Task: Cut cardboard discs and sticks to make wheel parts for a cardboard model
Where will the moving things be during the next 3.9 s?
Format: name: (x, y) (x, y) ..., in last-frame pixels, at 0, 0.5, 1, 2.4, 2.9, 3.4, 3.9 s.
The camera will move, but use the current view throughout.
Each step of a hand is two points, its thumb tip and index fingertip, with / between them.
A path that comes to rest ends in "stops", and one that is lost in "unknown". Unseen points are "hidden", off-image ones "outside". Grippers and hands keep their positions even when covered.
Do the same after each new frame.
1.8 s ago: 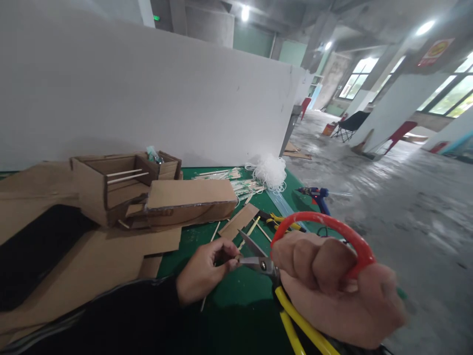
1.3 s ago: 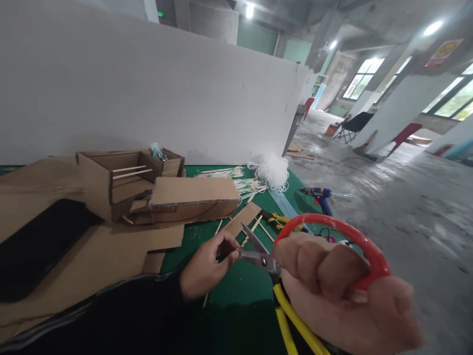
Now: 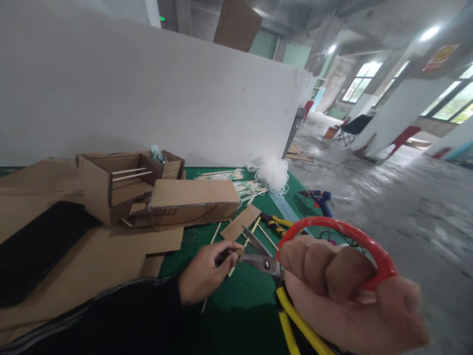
small cardboard disc: (239, 254) (240, 264) (237, 258) (237, 262) (236, 258) stops
right hand: (403, 277)/(350, 297) (383, 284)/(342, 303) (375, 291)/(343, 306) (390, 275)/(333, 308) (431, 299)/(331, 313) (388, 280)/(336, 307) (379, 286)/(335, 309)

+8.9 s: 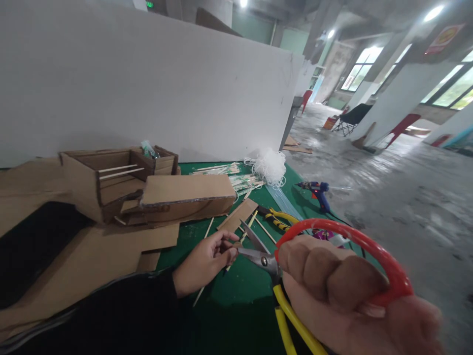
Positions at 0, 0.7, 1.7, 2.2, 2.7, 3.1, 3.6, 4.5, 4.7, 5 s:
left hand: (240, 248)/(239, 243) (241, 252)/(240, 251) (239, 249)/(235, 248) (240, 251)/(238, 249) (240, 253)/(237, 255) (239, 252)/(237, 249) (239, 254)/(239, 253) (239, 253)/(239, 246) (240, 254)/(240, 250) (238, 252)/(243, 252)
right hand: (432, 298)/(354, 307) (391, 288)/(347, 308) (407, 288)/(344, 304) (396, 290)/(343, 305) (412, 278)/(345, 303) (403, 288)/(345, 305) (390, 280)/(340, 302) (391, 272)/(338, 296) (386, 272)/(336, 297) (385, 278)/(337, 303)

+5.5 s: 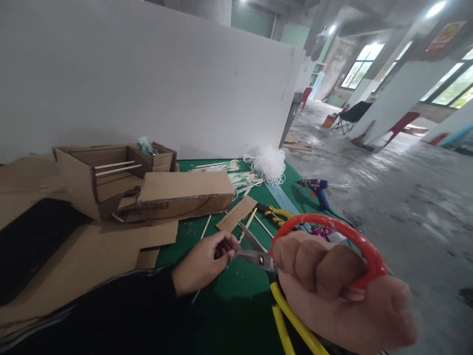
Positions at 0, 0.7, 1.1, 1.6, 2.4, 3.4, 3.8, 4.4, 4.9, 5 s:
right hand: (384, 274)/(335, 297) (386, 280)/(335, 302) (375, 278)/(337, 297) (400, 270)/(335, 291) (382, 280)/(332, 300) (385, 279)/(330, 298) unknown

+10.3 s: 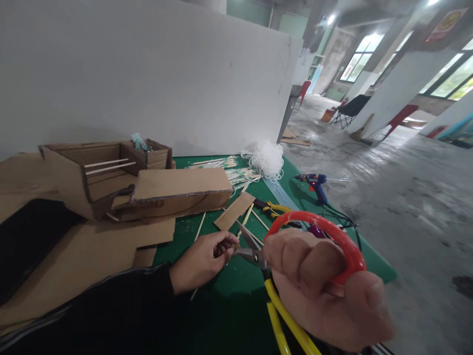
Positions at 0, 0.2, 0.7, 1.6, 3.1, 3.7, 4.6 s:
left hand: (236, 249)/(239, 247) (235, 249)/(239, 247) (235, 253)/(238, 246) (238, 259)/(244, 248) (236, 255)/(240, 245) (239, 259)/(242, 247) (237, 254)/(242, 247)

